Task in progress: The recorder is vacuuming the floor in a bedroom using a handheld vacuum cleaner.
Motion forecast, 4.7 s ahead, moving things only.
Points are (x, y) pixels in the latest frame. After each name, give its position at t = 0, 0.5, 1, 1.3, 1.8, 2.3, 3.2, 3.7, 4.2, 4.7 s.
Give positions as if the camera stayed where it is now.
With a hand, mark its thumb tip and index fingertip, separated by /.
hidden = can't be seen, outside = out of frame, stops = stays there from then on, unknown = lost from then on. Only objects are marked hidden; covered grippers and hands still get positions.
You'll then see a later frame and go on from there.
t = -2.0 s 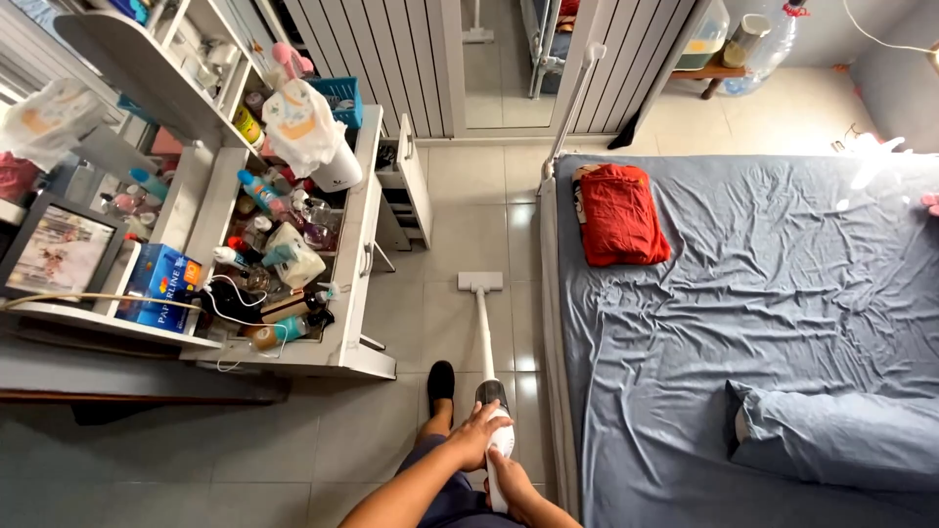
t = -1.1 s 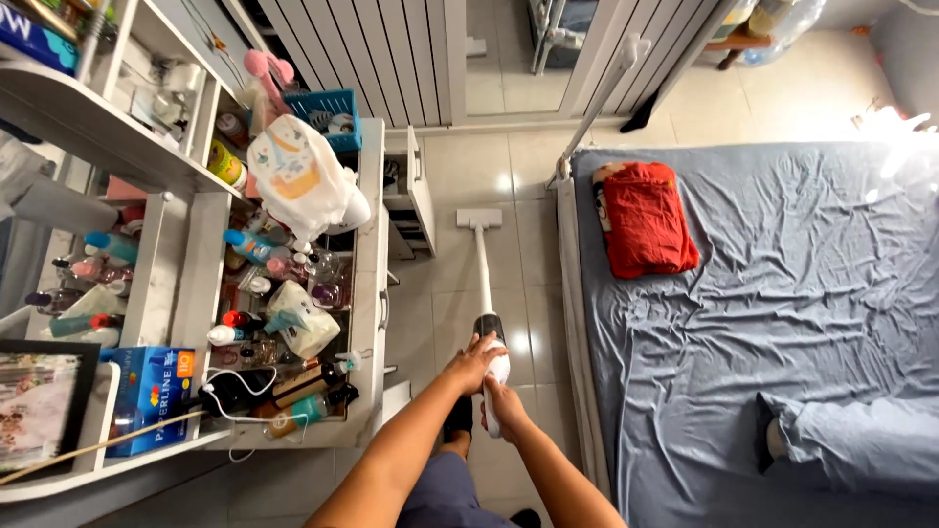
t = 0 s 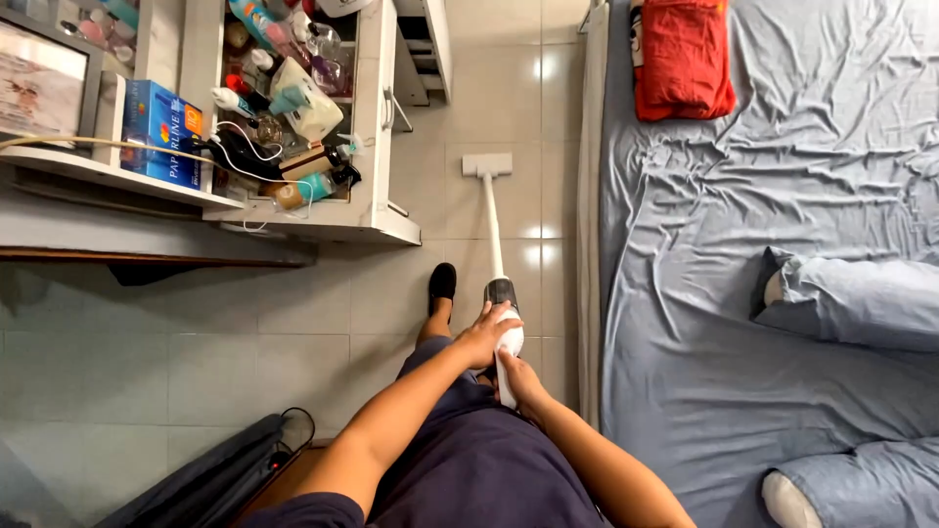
white stick vacuum cleaner: (499, 282) (471, 188) (480, 173) (484, 230) (482, 273) (405, 386) (296, 466) (214, 437) (260, 436) (367, 436)
left hand: (500, 353)/(522, 322) (462, 258)/(488, 230) (470, 247)/(492, 219) (463, 313)/(487, 282) (439, 337)/(475, 318) (347, 428)/(385, 427) (213, 472)/(252, 500) (129, 450)/(164, 475) (186, 462)/(227, 469) (307, 486)/(348, 463)
right hand: (504, 348)/(494, 367) (467, 250)/(457, 267) (469, 232)/(461, 250) (465, 295)/(456, 310) (450, 328)/(432, 336) (354, 429)/(337, 430) (232, 484)/(220, 467) (147, 456)/(139, 443) (198, 461)/(184, 455) (305, 479)/(300, 488)

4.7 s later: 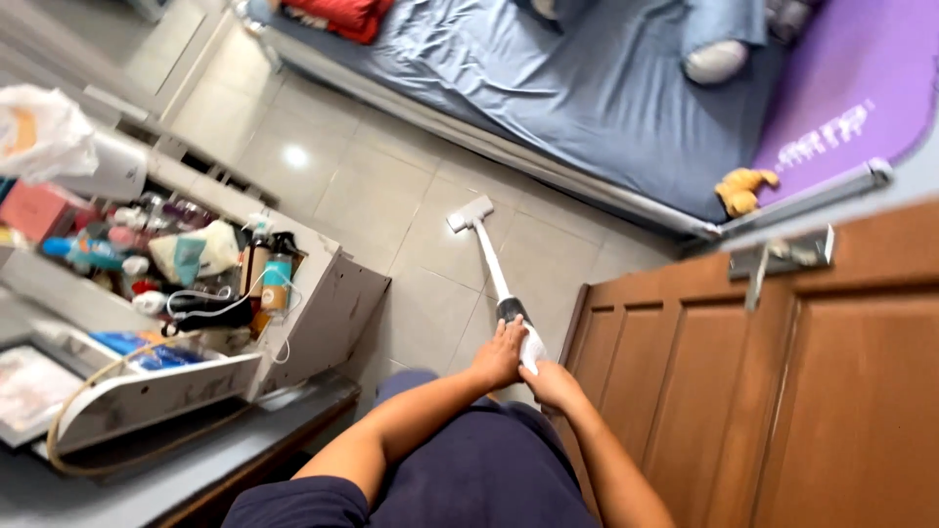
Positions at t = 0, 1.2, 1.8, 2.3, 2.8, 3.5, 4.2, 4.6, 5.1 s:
white stick vacuum cleaner: (506, 301) (323, 66) (233, 4) outside outside outside outside outside outside
left hand: (528, 372)/(523, 327) (378, 106)/(356, 81) (265, 35)/(263, 9) (156, 13)/outside outside outside outside outside outside
right hand: (520, 367)/(528, 382) (358, 86)/(382, 96) (268, 38)/(277, 59) (157, 1)/(156, 28) outside outside outside outside outside

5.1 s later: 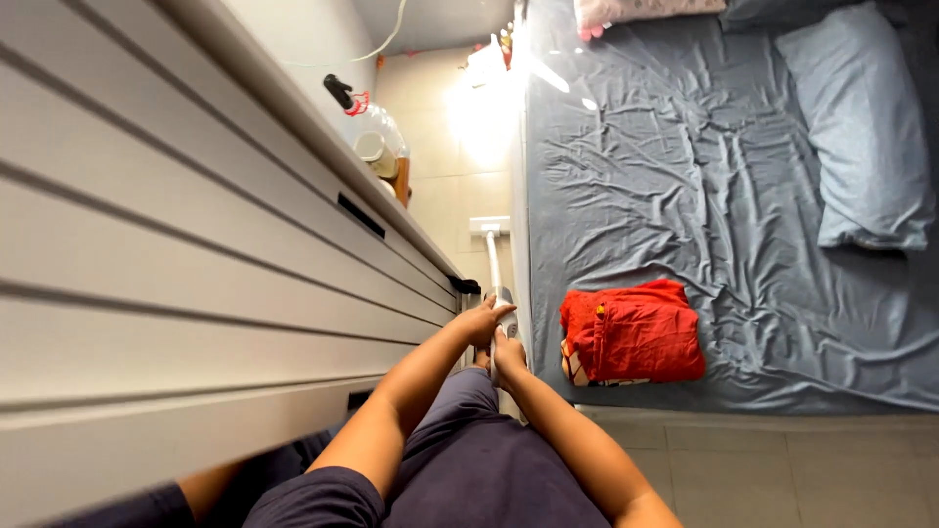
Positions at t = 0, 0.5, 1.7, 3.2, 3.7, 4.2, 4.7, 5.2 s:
white stick vacuum cleaner: (499, 290) (492, 204) (489, 86) (434, 24) outside outside outside outside
left hand: (493, 343)/(516, 305) (477, 259)/(514, 229) (482, 132)/(513, 111) (440, 64)/(458, 40) (436, 22)/outside (459, 27)/(441, 10) (425, 20)/(406, 5) (457, 16)/(435, 4)
right hand: (499, 329)/(489, 347) (496, 242)/(488, 259) (498, 114)/(493, 130) (446, 42)/(450, 59) (435, 0)/(444, 15) (443, 7)/(460, 16) outside outside

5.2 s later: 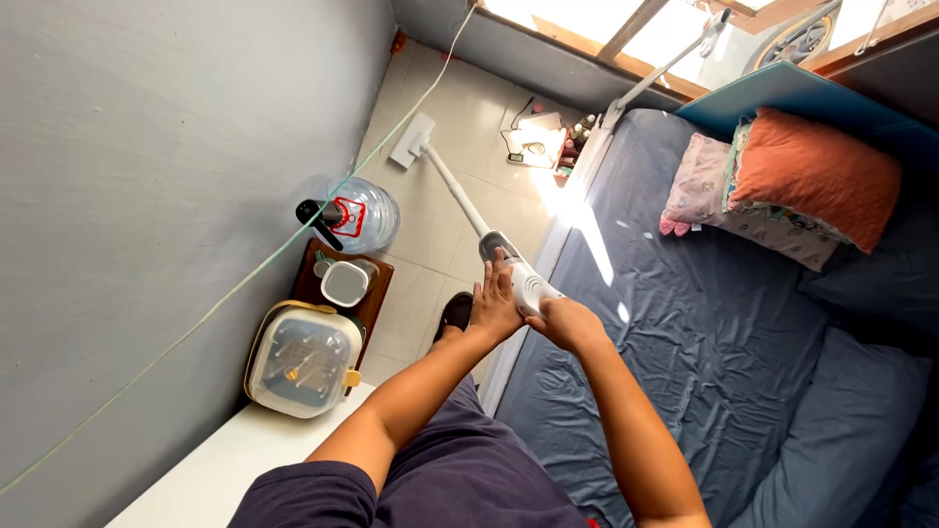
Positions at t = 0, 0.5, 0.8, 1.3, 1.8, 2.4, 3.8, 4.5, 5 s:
white stick vacuum cleaner: (489, 236) (445, 235) (472, 282) (523, 416) (512, 400) (512, 427) outside outside outside
left hand: (531, 310)/(509, 266) (488, 307)/(459, 259) (505, 358)/(489, 308) (522, 501)/(545, 448) (490, 474)/(527, 436) (490, 502)/(533, 468) outside outside outside/(485, 511)
right hand: (527, 321)/(545, 317) (483, 316)/(501, 310) (503, 367)/(519, 364) (535, 508)/(538, 517) (509, 482)/(501, 493) (511, 513)/(501, 519) outside outside outside

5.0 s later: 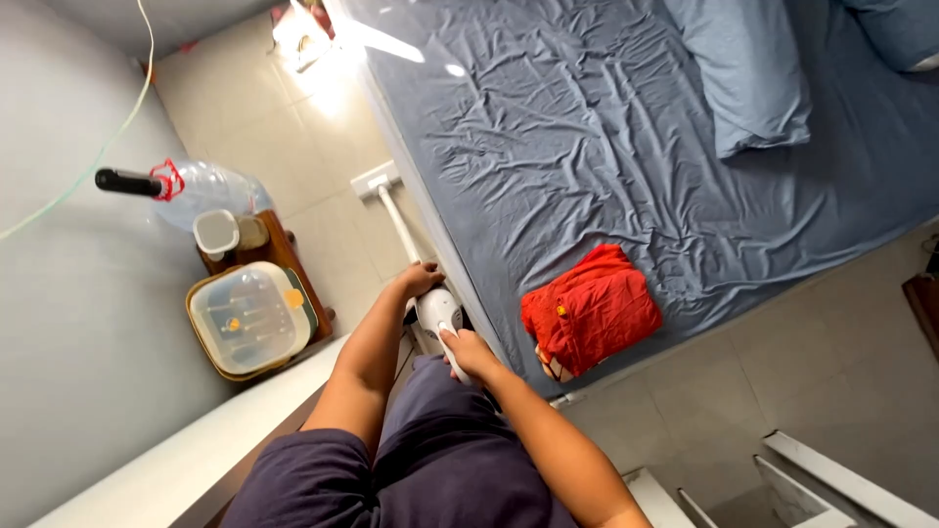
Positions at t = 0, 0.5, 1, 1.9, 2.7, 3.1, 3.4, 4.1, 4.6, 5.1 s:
white stick vacuum cleaner: (420, 270) (440, 299) (490, 382) (519, 475) outside outside outside outside outside outside
left hand: (443, 279)/(434, 268) (451, 292)/(457, 285) (476, 376)/(500, 378) (504, 444)/(516, 453) outside outside outside outside outside outside
right hand: (444, 330)/(445, 348) (473, 360)/(473, 379) (523, 446)/(523, 462) outside outside outside outside outside outside outside

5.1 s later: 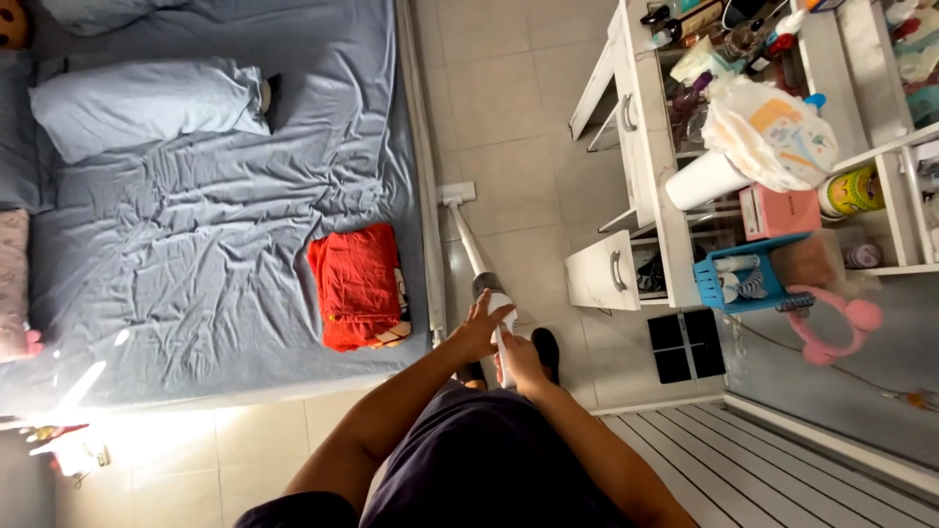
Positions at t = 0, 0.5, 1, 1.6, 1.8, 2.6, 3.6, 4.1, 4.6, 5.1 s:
white stick vacuum cleaner: (483, 277) (502, 319) (515, 265) (546, 303) (554, 304) (534, 216) (424, 30) outside outside outside
left hand: (495, 352)/(513, 305) (512, 398)/(539, 365) (520, 332)/(539, 300) (546, 384)/(573, 338) (554, 387)/(582, 344) (544, 277)/(549, 239) (435, 90)/(449, 55) outside outside outside
right hand: (505, 331)/(495, 345) (529, 385)/(515, 400) (523, 324)/(512, 337) (557, 375)/(545, 393) (565, 379)/(553, 392) (547, 265)/(544, 288) (434, 61)/(431, 86) outside outside outside

